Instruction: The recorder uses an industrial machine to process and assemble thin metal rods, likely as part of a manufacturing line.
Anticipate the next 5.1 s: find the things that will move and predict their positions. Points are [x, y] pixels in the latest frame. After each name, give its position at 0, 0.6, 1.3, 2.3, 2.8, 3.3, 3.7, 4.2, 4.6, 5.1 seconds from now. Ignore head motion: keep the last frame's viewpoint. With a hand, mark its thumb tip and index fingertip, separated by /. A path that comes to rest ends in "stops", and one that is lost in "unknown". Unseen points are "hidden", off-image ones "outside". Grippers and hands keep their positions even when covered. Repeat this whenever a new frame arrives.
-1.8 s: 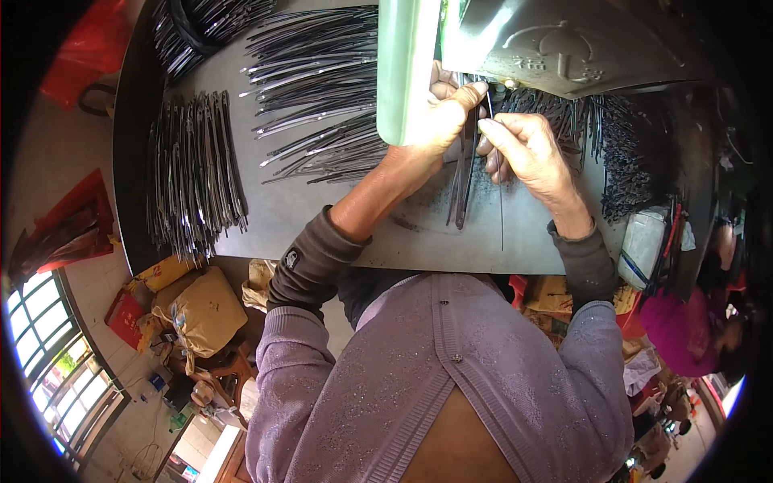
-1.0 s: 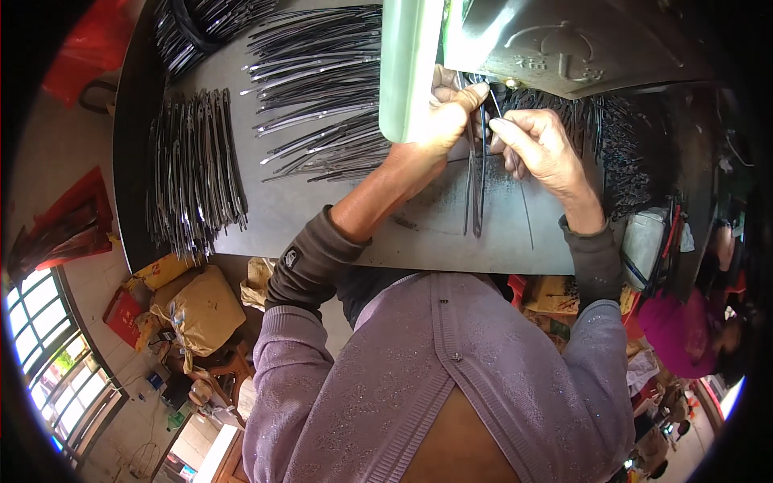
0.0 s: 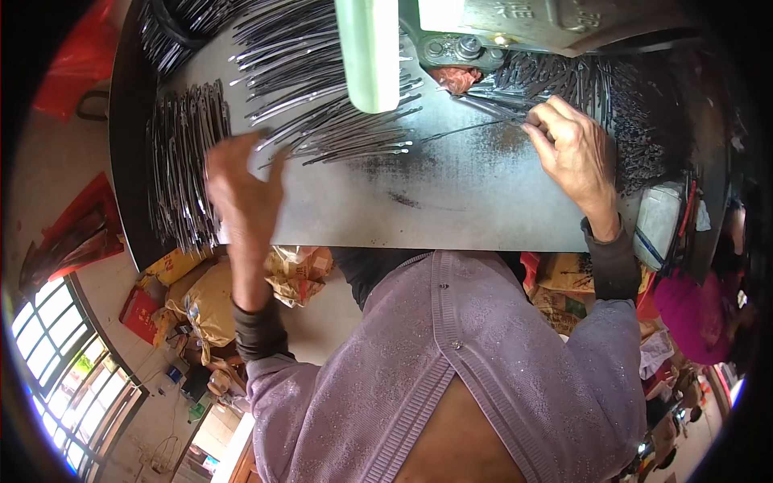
short black metal strut: hidden [554, 169] [473, 93] [492, 90] [447, 108] [499, 172] [489, 184] [509, 149] [489, 103] [486, 92]
slim black metal link: [368, 152] [374, 162] [435, 73] hidden hidden hidden hidden [494, 142] [470, 95] [469, 87]
long black metal rib: hidden hidden hidden hidden hidden hidden [327, 73] [385, 80] [432, 90] [439, 83]
left hand: [281, 147]/[267, 131] [376, 169]/[376, 161] [430, 75]/[430, 65] [440, 67]/[460, 49] [403, 51]/[405, 39] [365, 48]/[372, 36] [414, 74]/[435, 66] [400, 93]/[426, 70] [439, 99]/[434, 84] [447, 92]/[441, 65]
right hand: [532, 126]/[540, 121] [561, 177]/[560, 164] [471, 105]/[469, 93] [485, 76]/[480, 68] [446, 94]/[433, 112] [485, 184]/[482, 171] [501, 187]/[501, 179] [502, 160]/[507, 158] [480, 112]/[479, 119] [475, 98]/[473, 103]

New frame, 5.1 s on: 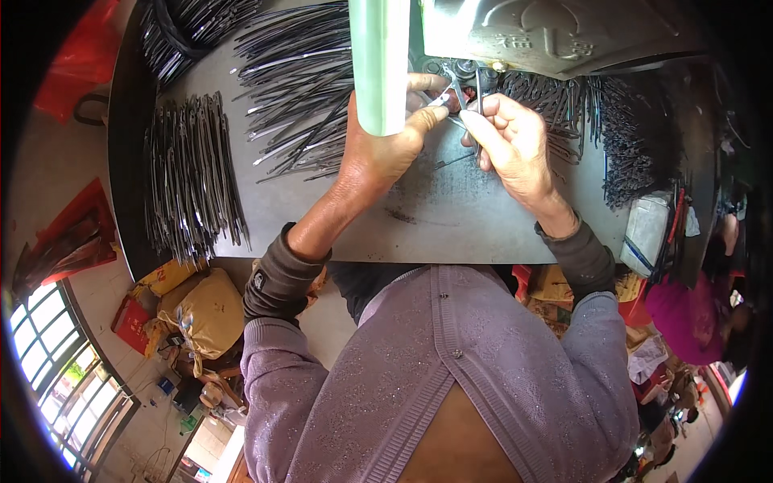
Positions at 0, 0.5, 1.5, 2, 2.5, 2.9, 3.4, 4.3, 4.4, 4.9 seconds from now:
short black metal strut: [479, 111] [491, 107] [493, 112] [492, 109] [504, 111] [501, 141] [462, 129] hidden hidden hidden
slim black metal link: [464, 106] [481, 99] [478, 104] [475, 102] [477, 108] [472, 113] [442, 105] hidden hidden hidden
long black metal rib: [435, 103] [444, 119] [462, 154] [455, 152] [417, 161] [421, 149] [410, 144] [421, 65] stops
left hand: [443, 111]/[437, 85] [459, 76]/[464, 69] [455, 71]/[457, 75] [467, 67]/[457, 70] [468, 72]/[461, 85] [416, 130]/[433, 159] [405, 140]/[415, 150] [392, 64]/[415, 61] [391, 66]/[408, 67] [392, 63]/[403, 67]
right hand: [469, 117]/[467, 122] [481, 94]/[477, 95] [482, 112]/[472, 117] [479, 110]/[469, 115] [497, 114]/[486, 118] [537, 117]/[493, 139] [489, 110]/[455, 111] [559, 78]/[518, 65] [555, 79]/[515, 66] [551, 77]/[514, 71]

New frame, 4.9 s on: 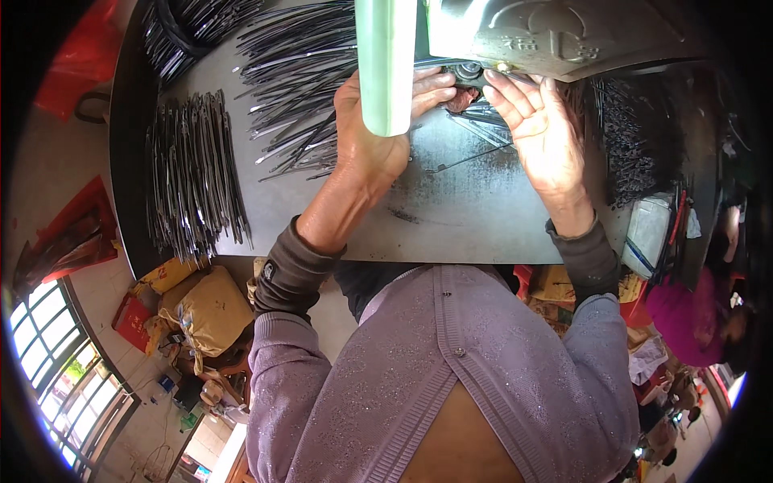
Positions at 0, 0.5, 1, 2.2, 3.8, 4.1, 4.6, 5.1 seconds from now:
thin metal wire: [478, 156] [478, 156] hidden [515, 173] [537, 152] [477, 172] [489, 164] [482, 166]
long black metal rib: [425, 63] [434, 59] [428, 114] [437, 164] [431, 162] [451, 162] [461, 160] [454, 161]
left hand: [397, 62]/[408, 66] [401, 55]/[414, 55] [361, 81]/[378, 76] [464, 100]/[456, 75] [471, 88]/[469, 69] [477, 88]/[463, 66] [484, 77]/[482, 74] [479, 70]/[483, 69]
right hand: [556, 78]/[518, 71] [552, 81]/[515, 76] [450, 178]/[446, 170] [480, 93]/[478, 95] [495, 75]/[489, 95] [471, 130]/[467, 160] [478, 115]/[477, 148] [476, 123]/[461, 152]

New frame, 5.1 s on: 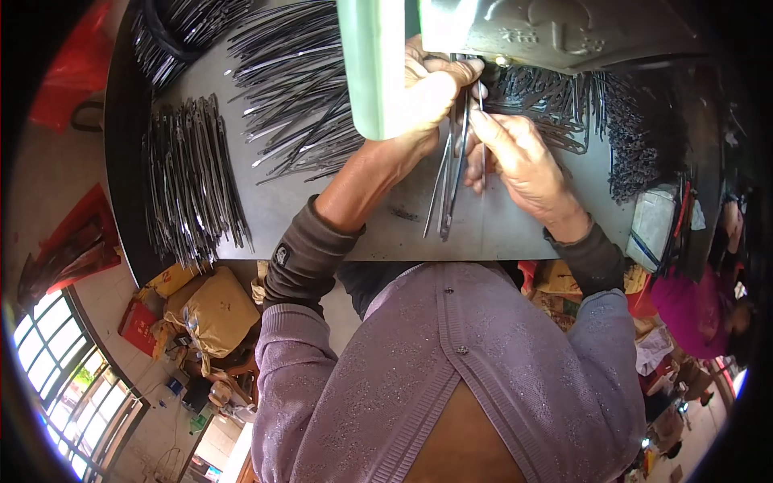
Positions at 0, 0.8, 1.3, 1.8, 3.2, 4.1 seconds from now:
short black metal strut: hidden hidden [495, 124] [497, 146] [493, 106] [491, 103]
slim black metal link: hidden hidden [386, 162] [417, 196] hidden hidden
left hand: [477, 62]/[481, 60] [368, 171]/[361, 161] [375, 171]/[371, 163] [411, 189]/[427, 180] [446, 79]/[454, 68] [447, 73]/[454, 59]
right hand: [475, 117]/[461, 147] [499, 119]/[500, 113] [504, 134]/[506, 123] [500, 157]/[501, 144] [485, 99]/[475, 87] [483, 93]/[474, 80]

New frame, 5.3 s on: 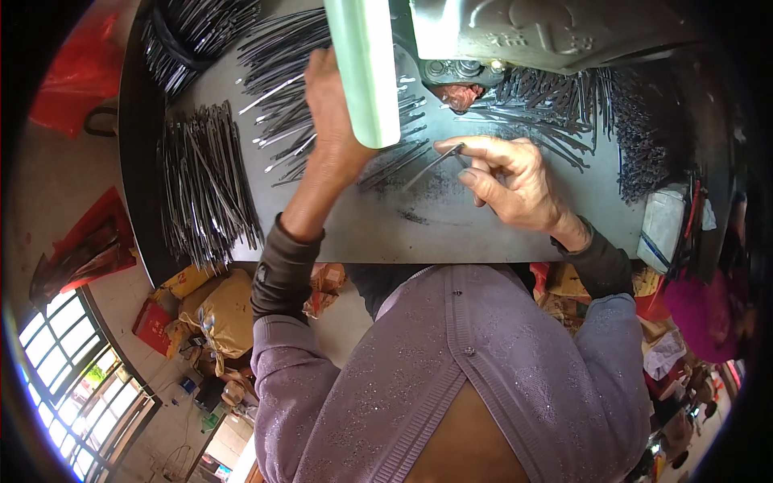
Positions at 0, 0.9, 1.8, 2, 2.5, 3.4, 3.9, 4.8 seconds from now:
short black metal strut: [452, 152] [502, 194] [499, 125] [494, 116] [496, 113] [493, 111] [505, 110] [501, 102]
slim black metal link: [425, 170] hidden [480, 126] [475, 119] [477, 113] [473, 114] [489, 98] [487, 91]
long black metal rib: hidden [414, 190] [448, 175] [465, 173] [434, 172] [424, 132] hidden hidden
left hand: [390, 72]/[384, 54] [436, 122]/[438, 116] [439, 117]/[445, 94] [440, 102]/[444, 88] [442, 85]/[445, 76] [445, 94]/[458, 95] [462, 76]/[466, 67] [465, 67]/[470, 63]
right hand: [465, 174]/[446, 151] [518, 199]/[517, 190] [488, 146]/[486, 141] [482, 140]/[480, 135] [483, 132]/[481, 129] [483, 127]/[480, 129] [493, 111]/[492, 113] [489, 99]/[490, 101]

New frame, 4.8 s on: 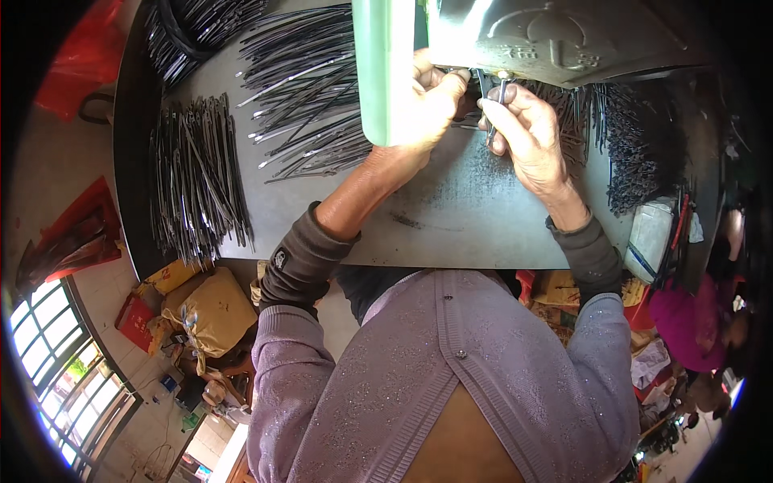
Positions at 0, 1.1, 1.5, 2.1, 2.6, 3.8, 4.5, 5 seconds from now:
short black metal strut: [498, 111] [495, 114] [499, 124] [495, 117] [501, 129] [520, 87] hidden hidden
slim black metal link: [486, 99] [482, 108] [480, 116] [478, 113] [474, 114] hidden hidden hidden
long black metal rib: hidden hidden [459, 165] [453, 159] [460, 168] [429, 84] [425, 71] [413, 67]
left hand: [466, 74]/[471, 71] [458, 74]/[455, 74] [465, 83]/[466, 86] [466, 68]/[453, 77] [469, 128]/[465, 147] [390, 92]/[405, 88] [395, 72]/[405, 76] [390, 67]/[399, 70]
right hand: [487, 107]/[487, 110] [485, 101]/[476, 104] [479, 123]/[472, 124] [475, 110]/[470, 109] [501, 122]/[487, 124] [562, 84]/[531, 78] [546, 78]/[511, 69] [539, 86]/[504, 80]

